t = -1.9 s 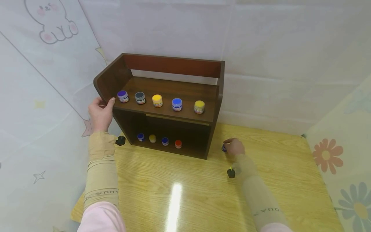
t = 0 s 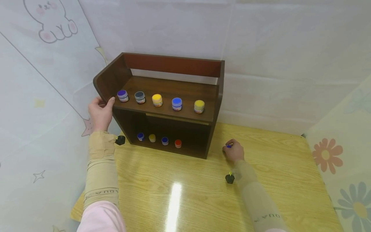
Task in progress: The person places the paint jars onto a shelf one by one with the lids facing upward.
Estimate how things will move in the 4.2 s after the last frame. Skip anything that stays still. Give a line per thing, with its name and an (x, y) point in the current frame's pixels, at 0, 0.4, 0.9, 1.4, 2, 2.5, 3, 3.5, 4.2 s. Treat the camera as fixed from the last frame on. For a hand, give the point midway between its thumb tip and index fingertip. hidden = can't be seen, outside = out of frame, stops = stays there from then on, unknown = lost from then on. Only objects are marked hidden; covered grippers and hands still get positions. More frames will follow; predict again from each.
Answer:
small dark blue paint jar: (228, 146) (228, 146) (228, 142) (229, 137) (231, 131) (232, 128) (234, 124) (235, 119) (244, 111)
right hand: (230, 147) (230, 146) (230, 140) (230, 136) (234, 130) (234, 128) (235, 123) (239, 118) (248, 109)

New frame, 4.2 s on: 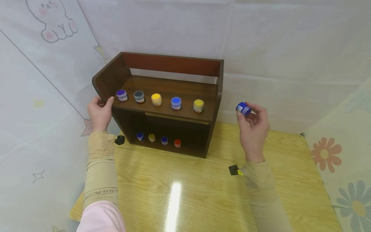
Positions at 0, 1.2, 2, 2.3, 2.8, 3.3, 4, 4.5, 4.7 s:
small dark blue paint jar: (243, 110) (236, 110) (215, 120) (210, 123) (198, 132) (192, 137) (189, 144) stops
right hand: (248, 108) (240, 110) (217, 120) (212, 124) (198, 134) (191, 136) (189, 145) stops

